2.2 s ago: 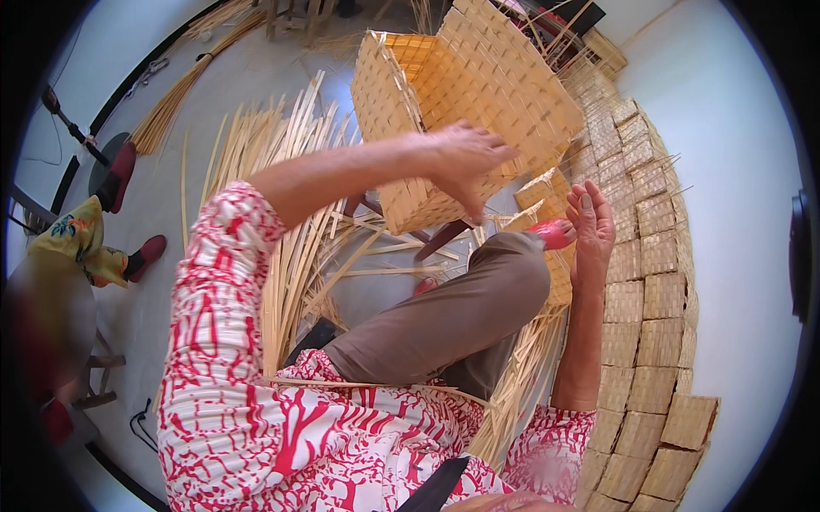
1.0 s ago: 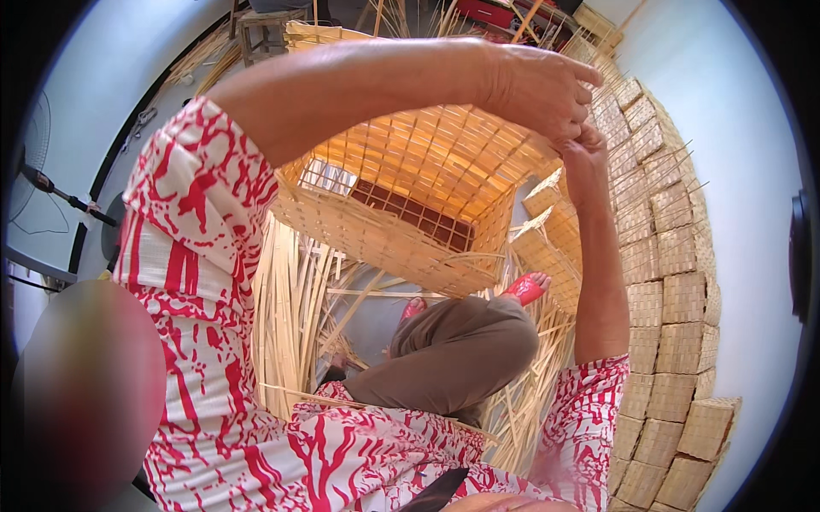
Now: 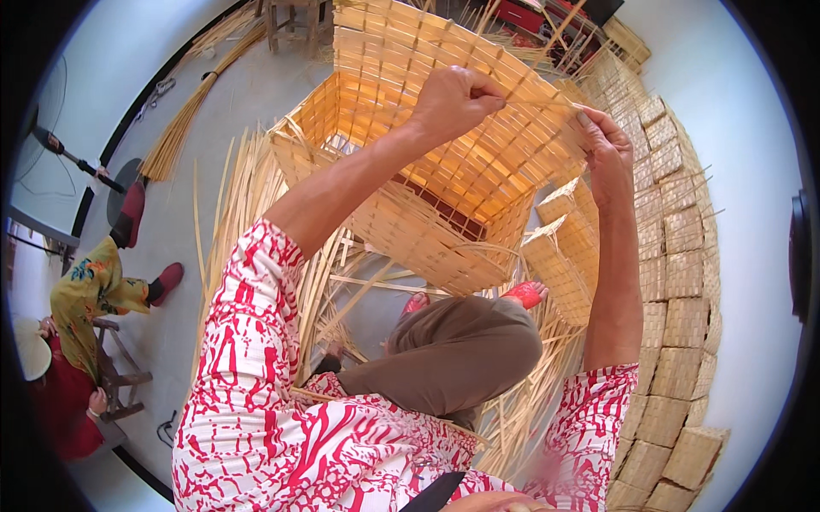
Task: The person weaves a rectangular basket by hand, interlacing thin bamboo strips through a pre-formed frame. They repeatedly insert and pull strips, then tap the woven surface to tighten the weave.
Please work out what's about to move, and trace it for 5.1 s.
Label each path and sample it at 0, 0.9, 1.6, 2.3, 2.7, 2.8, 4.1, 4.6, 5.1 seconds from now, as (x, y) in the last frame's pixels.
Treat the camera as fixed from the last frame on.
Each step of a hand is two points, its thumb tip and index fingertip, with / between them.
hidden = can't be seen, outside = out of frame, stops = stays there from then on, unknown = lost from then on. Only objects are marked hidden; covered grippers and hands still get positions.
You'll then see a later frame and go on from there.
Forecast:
woven bamboo basket with lid: (423, 166) (415, 148) (420, 152) (429, 147) (432, 156) (433, 155) (428, 143) (435, 162) (436, 157)
left hand: (505, 100)/(500, 93) (514, 89)/(518, 92) (507, 87)/(503, 90) (495, 65)/(500, 62) (506, 65)/(488, 72) (505, 66)/(490, 74) (487, 43)/(504, 43) (498, 69)/(491, 57) (429, 74)/(442, 56)
right hand: (581, 114)/(574, 106) (529, 102)/(524, 92) (533, 107)/(536, 104) (538, 93)/(545, 92) (541, 94)/(546, 93) (540, 94)/(545, 93) (486, 56)/(482, 61) (495, 61)/(497, 71) (501, 60)/(493, 63)

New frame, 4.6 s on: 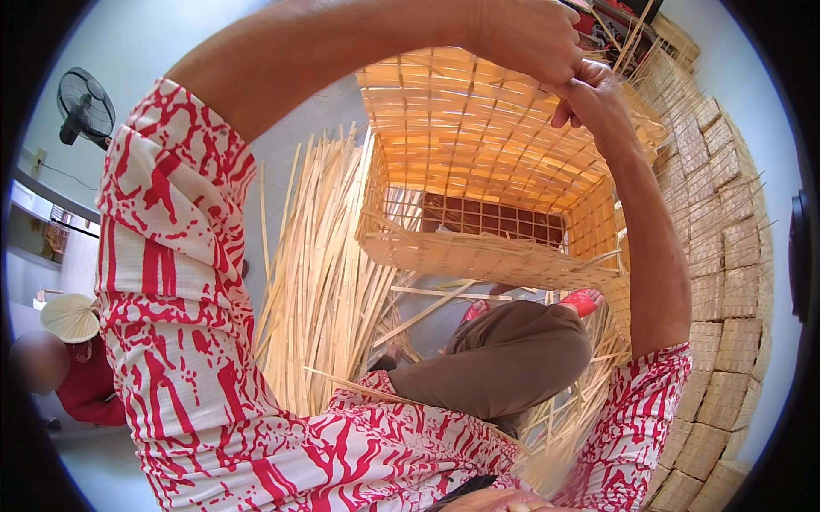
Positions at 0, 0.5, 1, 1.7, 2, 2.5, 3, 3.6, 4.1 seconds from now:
woven bamboo basket with lid: (493, 173) (493, 168) (487, 174) (484, 171) (478, 169) (477, 165) (481, 170) stops
left hand: (545, 78)/(538, 67) (480, 87)/(490, 69) (463, 90)/(462, 85) (476, 78)/(485, 73) (469, 101)/(474, 90) (459, 46)/(465, 53) (478, 62)/(483, 44) (474, 66)/(471, 69) (477, 77)/(480, 71)
right hand: (542, 70)/(545, 80) (549, 68)/(541, 71) (530, 66)/(527, 54) (495, 80)/(488, 73) (510, 88)/(513, 81) (501, 80)/(507, 76) (517, 76)/(526, 74) (515, 77)/(521, 75) (506, 83)/(513, 84)

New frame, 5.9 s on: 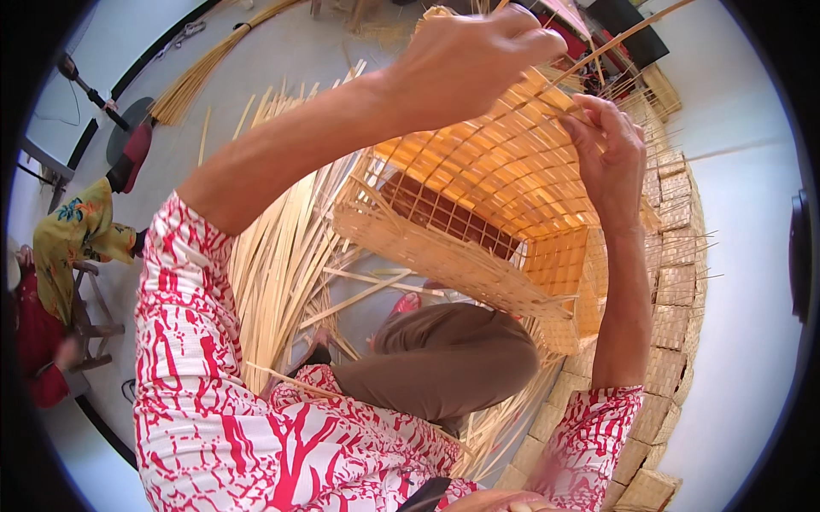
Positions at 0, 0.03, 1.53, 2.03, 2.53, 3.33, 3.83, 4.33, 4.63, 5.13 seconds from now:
woven bamboo basket with lid: (480, 186) (482, 181) (473, 183) (492, 178) (512, 192) (510, 180) (501, 179) (504, 183) (503, 185) (499, 186)
left hand: (517, 82)/(552, 50) (516, 64)/(543, 33) (488, 47)/(486, 48) (512, 101)/(534, 94) (537, 116)/(534, 108) (542, 110)/(540, 104) (521, 100)/(515, 91) (508, 92)/(502, 87) (504, 104)/(521, 103) (484, 77)/(473, 65)
right hand: (568, 118)/(581, 104) (570, 119)/(585, 101) (543, 98)/(540, 96) (536, 126)/(532, 121) (532, 139)/(533, 120) (482, 226)/(484, 195) (549, 103)/(562, 117) (550, 105)/(561, 119) (550, 110)/(561, 120) (551, 114)/(560, 126)

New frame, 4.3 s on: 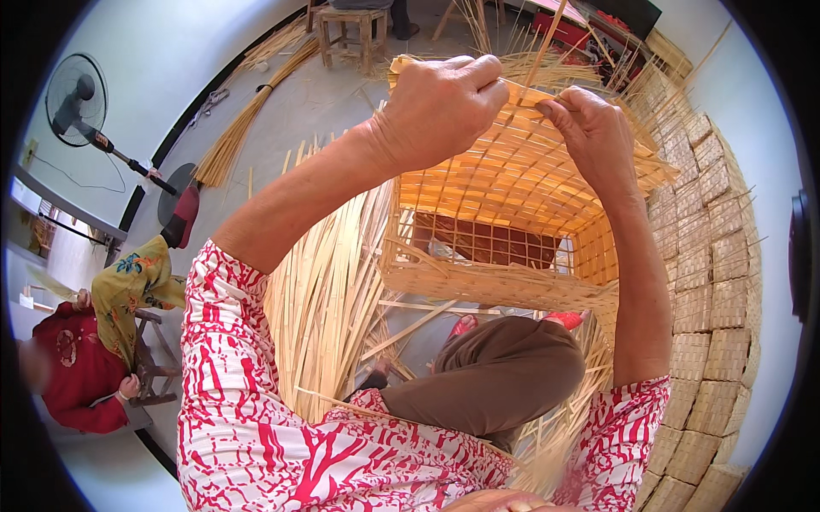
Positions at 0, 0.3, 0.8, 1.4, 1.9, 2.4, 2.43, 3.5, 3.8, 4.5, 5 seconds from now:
woven bamboo basket with lid: (512, 192) (511, 194) (509, 196) (512, 198) (510, 194) (505, 185) (510, 181) (527, 193) (514, 199) (524, 207) (528, 209)
left hand: (488, 102)/(480, 99) (489, 115)/(503, 109) (464, 94)/(453, 85) (470, 82)/(451, 39) (414, 143)/(422, 135) (451, 299)/(459, 230) (465, 303)/(478, 240) (449, 172)/(445, 153) (442, 186)/(435, 157) (460, 226)/(491, 194) (456, 222)/(486, 187)
right hand: (537, 102)/(557, 112) (537, 106)/(556, 113) (541, 111)/(558, 120) (561, 98)/(576, 92) (520, 286)/(520, 270) (562, 227)/(549, 210) (568, 232)/(559, 213) (593, 154)/(611, 123) (564, 152)/(568, 141) (568, 165)/(575, 145) (560, 162)/(570, 138)

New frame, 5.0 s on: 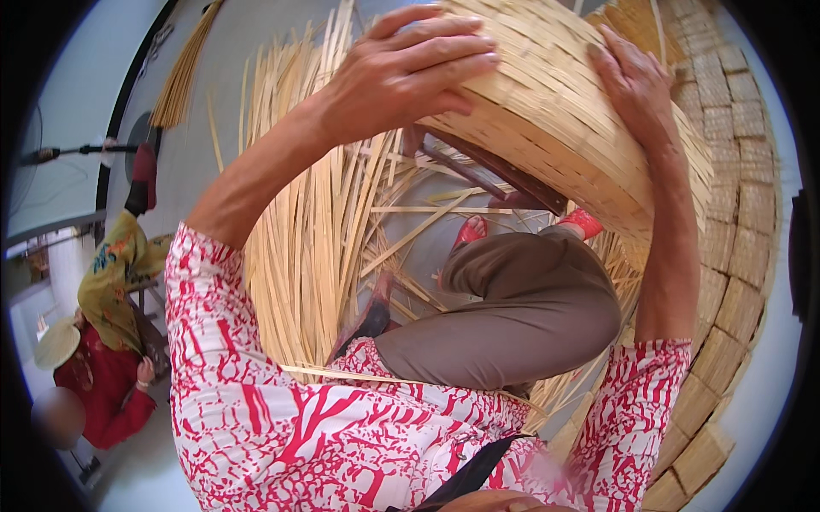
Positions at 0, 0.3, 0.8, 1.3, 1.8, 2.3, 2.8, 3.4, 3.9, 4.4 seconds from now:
woven bamboo basket with lid: (557, 102) (558, 99) (559, 102) (556, 102) (535, 87) (507, 84) (513, 82) (507, 90) (499, 55) (499, 69)
left hand: (460, 116)/(502, 69) (553, 172)/(608, 115) (559, 165)/(599, 115) (599, 185)/(627, 144) (513, 122)/(556, 82) (540, 166)/(595, 129) (545, 152)/(586, 129) (589, 195)/(620, 196) (567, 214)/(608, 221) (465, 150)/(507, 112)
right hand: (595, 51)/(604, 25) (582, 49)/(594, 19) (578, 39)/(596, 18) (572, 36)/(583, 15) outside (616, 75)/(622, 48) (608, 79)/(626, 52) (607, 73)/(622, 47) (597, 88)/(623, 55) (583, 104)/(571, 83)

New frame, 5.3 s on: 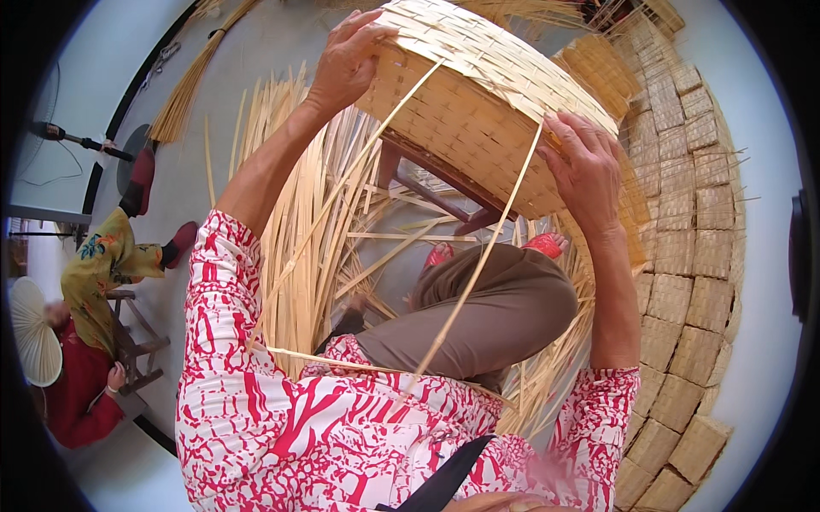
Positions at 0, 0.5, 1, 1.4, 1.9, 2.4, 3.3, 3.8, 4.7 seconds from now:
woven bamboo basket with lid: (480, 102) (485, 109) (487, 90) (490, 117) (492, 124) (487, 111) (500, 125) stops
left hand: (368, 53)/(393, 29) (377, 60)/(366, 29) (533, 164)/(538, 163) (549, 98)/(554, 97) (543, 101)/(540, 104) (484, 146)/(481, 157) (436, 225)/(440, 238) (442, 210)/(453, 203) (434, 182)/(443, 173)
right hand: (546, 147)/(554, 120) (546, 134)/(546, 122) (560, 109)/(557, 102) (566, 98)/(569, 98) (551, 109)/(558, 112) (539, 134)/(543, 123) (455, 195)/(444, 208) (450, 198)/(447, 202) (460, 180)/(458, 190)

